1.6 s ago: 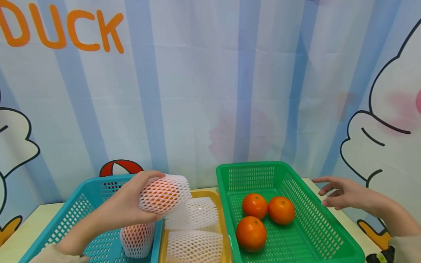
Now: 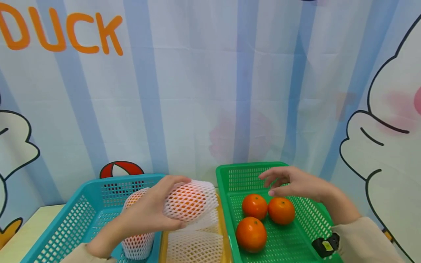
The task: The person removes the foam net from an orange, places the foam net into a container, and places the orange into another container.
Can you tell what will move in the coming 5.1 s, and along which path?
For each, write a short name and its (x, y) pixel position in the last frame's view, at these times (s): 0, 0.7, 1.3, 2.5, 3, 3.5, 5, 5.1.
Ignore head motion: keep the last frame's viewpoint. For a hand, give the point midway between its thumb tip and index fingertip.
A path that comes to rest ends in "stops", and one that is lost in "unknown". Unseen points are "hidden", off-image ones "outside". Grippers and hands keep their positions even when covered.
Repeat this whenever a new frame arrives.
orange: (185, 202) (198, 201) (201, 204) (212, 191) (221, 190) (234, 187) (265, 208) (266, 209)
white foam net: (191, 201) (204, 201) (208, 201) (210, 191) (201, 195) (195, 221) (195, 244) (195, 244)
left hand: (190, 196) (201, 196) (205, 197) (205, 189) (195, 193) (189, 217) (175, 211) (172, 209)
right hand: (260, 181) (235, 185) (223, 187) (211, 183) (219, 183) (230, 178) (255, 202) (256, 204)

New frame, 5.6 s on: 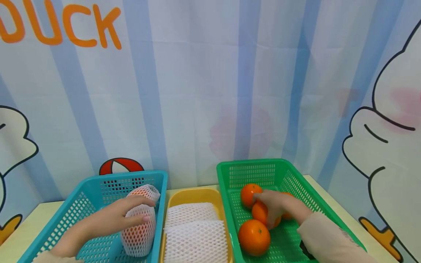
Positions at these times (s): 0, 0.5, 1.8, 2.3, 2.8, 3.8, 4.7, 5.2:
orange: (137, 232) (137, 232) (137, 232) (139, 227) (141, 223) (135, 216) (124, 206) (120, 203)
white foam net: (138, 231) (138, 231) (138, 231) (140, 229) (141, 227) (135, 222) (126, 209) (123, 206)
left hand: (157, 204) (151, 205) (131, 211) unknown
right hand: (256, 208) (254, 208) (292, 189) (310, 197) (313, 201) stops

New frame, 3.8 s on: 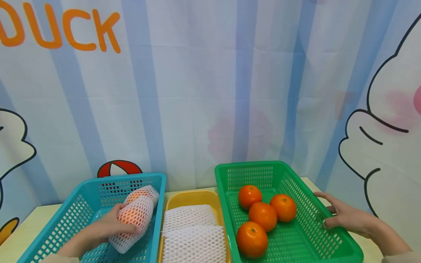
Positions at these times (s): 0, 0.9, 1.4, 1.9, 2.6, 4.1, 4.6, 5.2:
orange: (133, 218) (121, 209) (118, 205) (119, 205) (121, 202) (134, 201) (141, 200) (149, 200)
white foam net: (133, 224) (123, 212) (120, 208) (123, 206) (127, 204) (140, 201) (148, 200) (156, 200)
left hand: (140, 209) (131, 199) (129, 195) (131, 195) (133, 194) (146, 194) (154, 193) (161, 194)
right hand: (310, 202) (311, 201) (311, 202) (310, 202) (311, 200) (306, 182) (294, 177) (280, 173)

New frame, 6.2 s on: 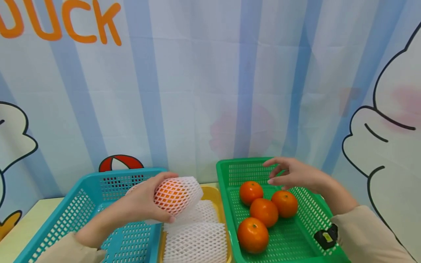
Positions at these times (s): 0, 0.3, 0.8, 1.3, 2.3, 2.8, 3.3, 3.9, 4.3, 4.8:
orange: (171, 197) (174, 197) (181, 198) (190, 199) (201, 199) (205, 196) (210, 191) (213, 186) (217, 183) (241, 180)
white foam net: (177, 197) (180, 197) (187, 198) (196, 198) (208, 199) (212, 196) (214, 193) (211, 188) (207, 185) (192, 181)
left hand: (180, 191) (183, 192) (189, 192) (197, 192) (208, 194) (212, 190) (213, 184) (208, 183) (203, 182) (187, 177)
right hand: (261, 170) (257, 170) (245, 172) (236, 174) (222, 186) (219, 187) (213, 183) (212, 180) (219, 175) (238, 170)

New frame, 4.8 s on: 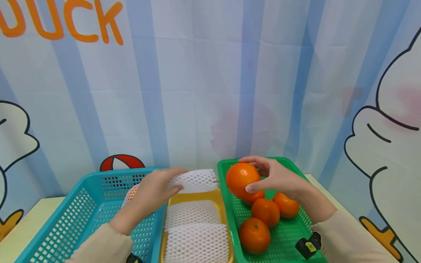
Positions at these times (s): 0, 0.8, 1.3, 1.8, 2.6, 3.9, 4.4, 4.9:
orange: (243, 180) (276, 206) (287, 222) (286, 229) stops
white foam net: (194, 181) (194, 208) (196, 202) (193, 191) stops
white foam net: (132, 196) (132, 196) (132, 196) (132, 196) (132, 196) (132, 196) (132, 196) (143, 198)
left hand: (188, 177) (197, 210) (198, 198) (194, 193) (187, 189) (154, 183) (147, 187) (146, 190)
right hand: (240, 171) (264, 198) (273, 214) (270, 216) (273, 214) (298, 195) (313, 197) (318, 200)

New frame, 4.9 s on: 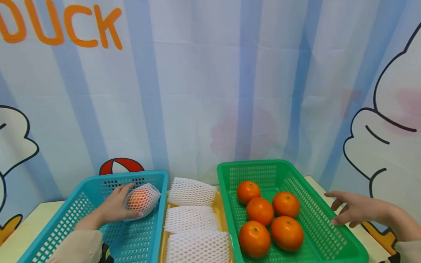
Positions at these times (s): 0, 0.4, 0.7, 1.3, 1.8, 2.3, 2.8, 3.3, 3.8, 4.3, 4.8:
orange: (138, 200) (141, 200) (143, 199) (142, 199) (139, 197) (137, 195) (132, 193) (130, 192) (129, 193) (127, 194) (126, 195)
white foam net: (143, 200) (146, 199) (148, 199) (148, 199) (144, 196) (142, 195) (137, 193) (135, 192) (135, 193) (134, 194) (132, 195)

